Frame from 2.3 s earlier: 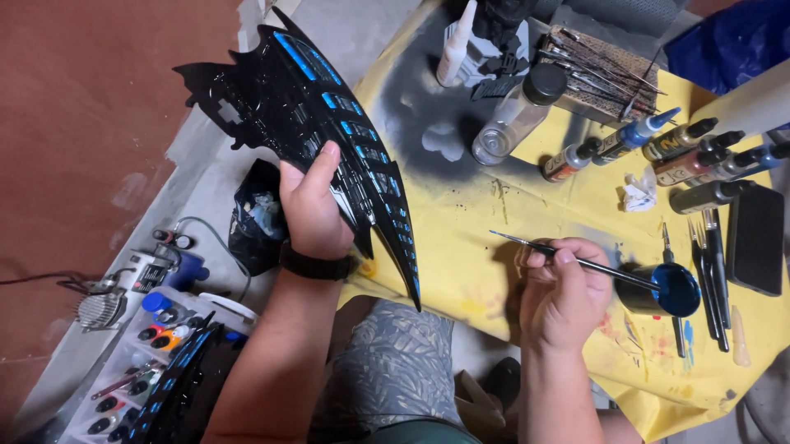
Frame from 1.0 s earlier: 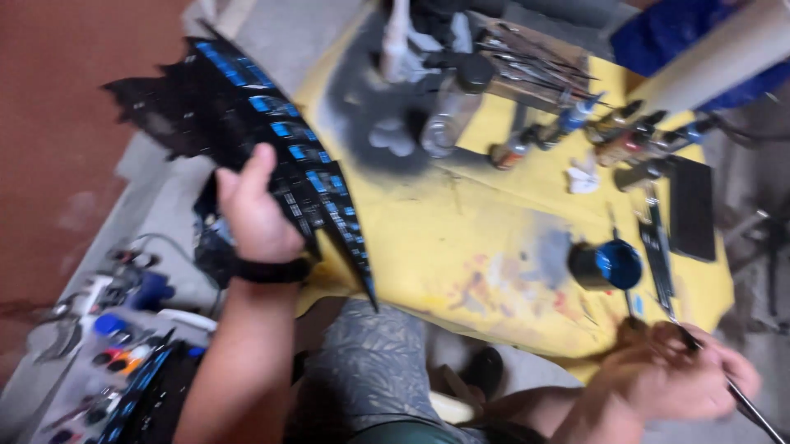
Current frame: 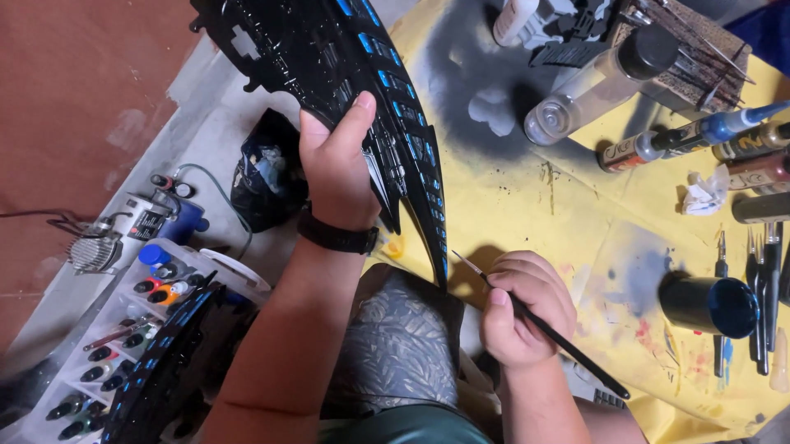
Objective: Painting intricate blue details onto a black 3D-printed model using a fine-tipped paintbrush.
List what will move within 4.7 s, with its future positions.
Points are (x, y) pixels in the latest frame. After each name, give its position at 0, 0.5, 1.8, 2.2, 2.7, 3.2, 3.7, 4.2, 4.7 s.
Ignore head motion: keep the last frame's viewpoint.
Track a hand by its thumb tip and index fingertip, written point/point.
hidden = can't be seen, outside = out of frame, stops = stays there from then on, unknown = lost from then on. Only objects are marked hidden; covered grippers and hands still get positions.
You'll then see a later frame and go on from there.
fine-tipped black paintbrush: (541, 326) (521, 331) (513, 332) stops
right hand: (499, 287)/(495, 282) (481, 290)/(482, 287) (473, 290)/(476, 285) stops

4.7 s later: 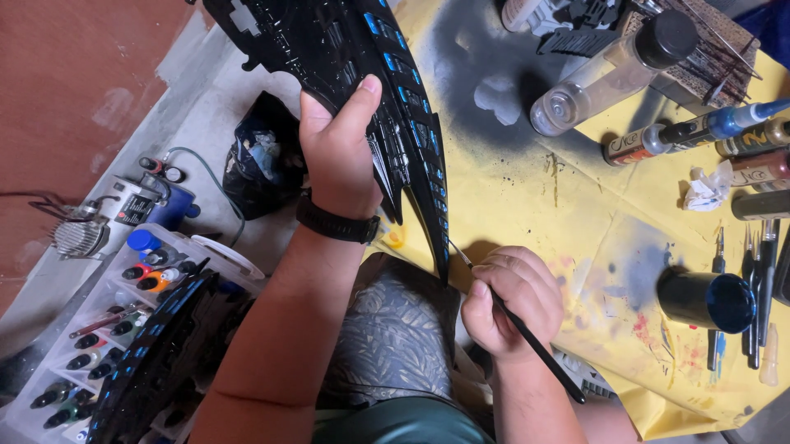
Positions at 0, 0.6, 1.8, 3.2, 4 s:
fine-tipped black paintbrush: (517, 323) (523, 326) (517, 305) stops
right hand: (478, 280)/(479, 277) (487, 282)/(485, 279) (477, 268)/(479, 262) stops

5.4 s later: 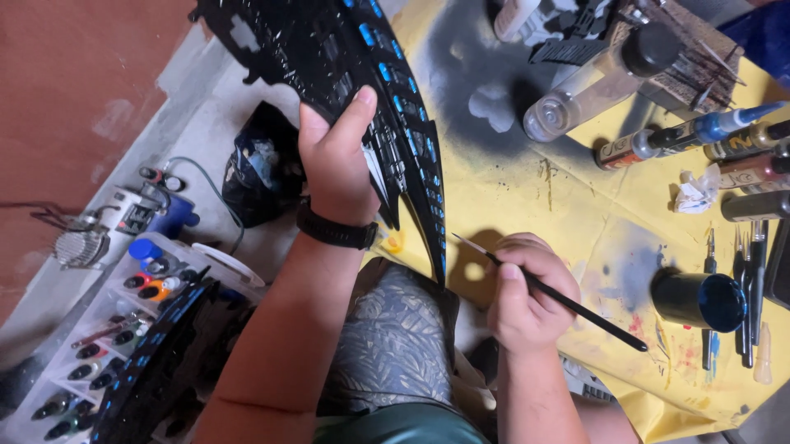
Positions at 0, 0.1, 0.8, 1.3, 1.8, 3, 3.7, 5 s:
fine-tipped black paintbrush: (551, 292) (569, 291) (555, 297) (520, 295) (513, 292) (511, 296) (521, 295) (505, 280)
left hand: (366, 93)/(348, 63) (362, 92)/(351, 66) (366, 97)/(352, 59) (387, 85)/(354, 62) stops
right hand: (510, 262)/(502, 259) (530, 264)/(522, 259) (510, 259)/(506, 250) (476, 256)/(475, 251) (470, 255)/(468, 250) (466, 256)/(465, 250) (476, 254)/(475, 248) (467, 241)/(466, 236)

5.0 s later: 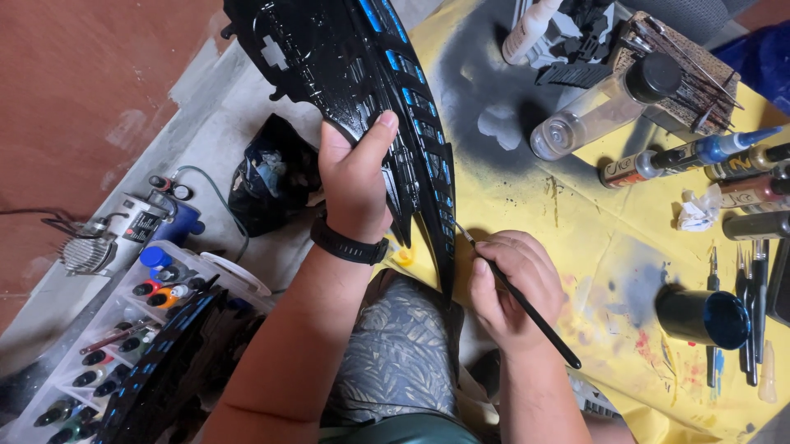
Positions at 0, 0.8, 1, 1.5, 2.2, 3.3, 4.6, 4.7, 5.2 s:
black wing-shaped model with blue details: (365, 95) (365, 94) (365, 93) (366, 95) (376, 97) (375, 100) (460, 145) (476, 159) (506, 187)
fine-tipped black paintbrush: (517, 295) (519, 295) (521, 296) (539, 296) (529, 291) (520, 287) (779, 436) outside outside
left hand: (403, 106)/(373, 80) (403, 109)/(369, 79) (401, 109)/(369, 80) (401, 110)/(367, 80) (396, 120)/(375, 74) (399, 118)/(367, 77) (479, 190)/(469, 118) (495, 204)/(481, 134) (531, 234)/(509, 171)
right hand: (479, 256)/(479, 250) (479, 257)/(479, 252) (480, 258)/(478, 252) (498, 259)/(495, 252) (493, 261)/(490, 249) (484, 253)/(482, 243) (768, 428)/(760, 398) outside outside

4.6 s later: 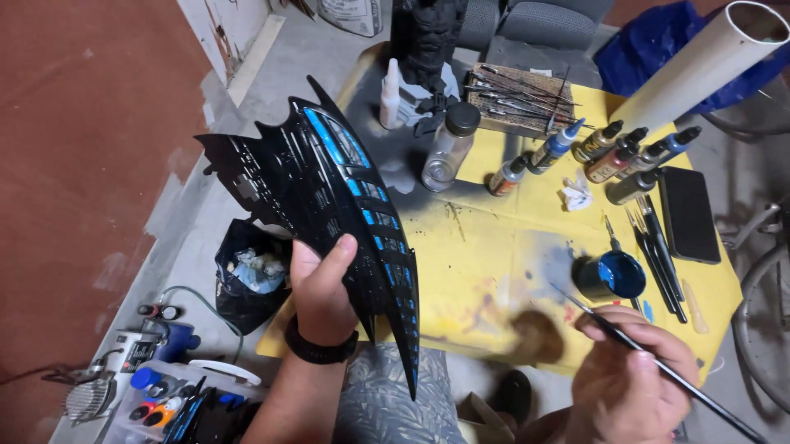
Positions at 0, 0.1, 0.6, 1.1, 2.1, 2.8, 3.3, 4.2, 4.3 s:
black wing-shaped model with blue details: (328, 212) (345, 218) (380, 230) (400, 231) (388, 235) (372, 234) (375, 231) stops
fine-tipped black paintbrush: (648, 359) (683, 366) (770, 369) (675, 285) (680, 336) (524, 314) (517, 317) (511, 312) (509, 312)
left hand: (350, 240)/(333, 191) (368, 246)/(347, 199) (408, 259)/(383, 217) (417, 264)/(389, 218) (397, 263)/(386, 223) (392, 258)/(379, 227) (401, 247)/(382, 226) stops
right hand: (637, 355)/(629, 332) (675, 366)/(667, 347) (745, 340)/(727, 338) (655, 279)/(655, 279) (644, 311)/(654, 312) (493, 298)/(490, 291) (479, 291)/(478, 290) (472, 287)/(473, 287) (471, 286)/(473, 286)

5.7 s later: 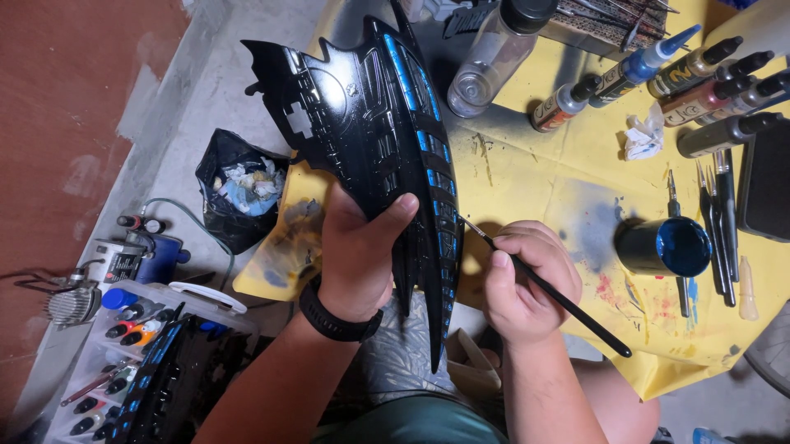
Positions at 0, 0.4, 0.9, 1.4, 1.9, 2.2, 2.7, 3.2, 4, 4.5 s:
fine-tipped black paintbrush: (546, 286) (543, 286) (545, 287) (548, 288) (548, 288) (549, 289) (551, 288) (555, 287) (554, 264) (542, 262)
right hand: (498, 249)/(500, 246) (499, 248)/(499, 245) (497, 248)/(498, 247) (499, 249)/(499, 248) (500, 249)/(501, 248) (499, 249)/(500, 249) (503, 248)/(502, 249) (503, 249)/(503, 250) (510, 226)/(511, 224) (498, 221)/(497, 220)

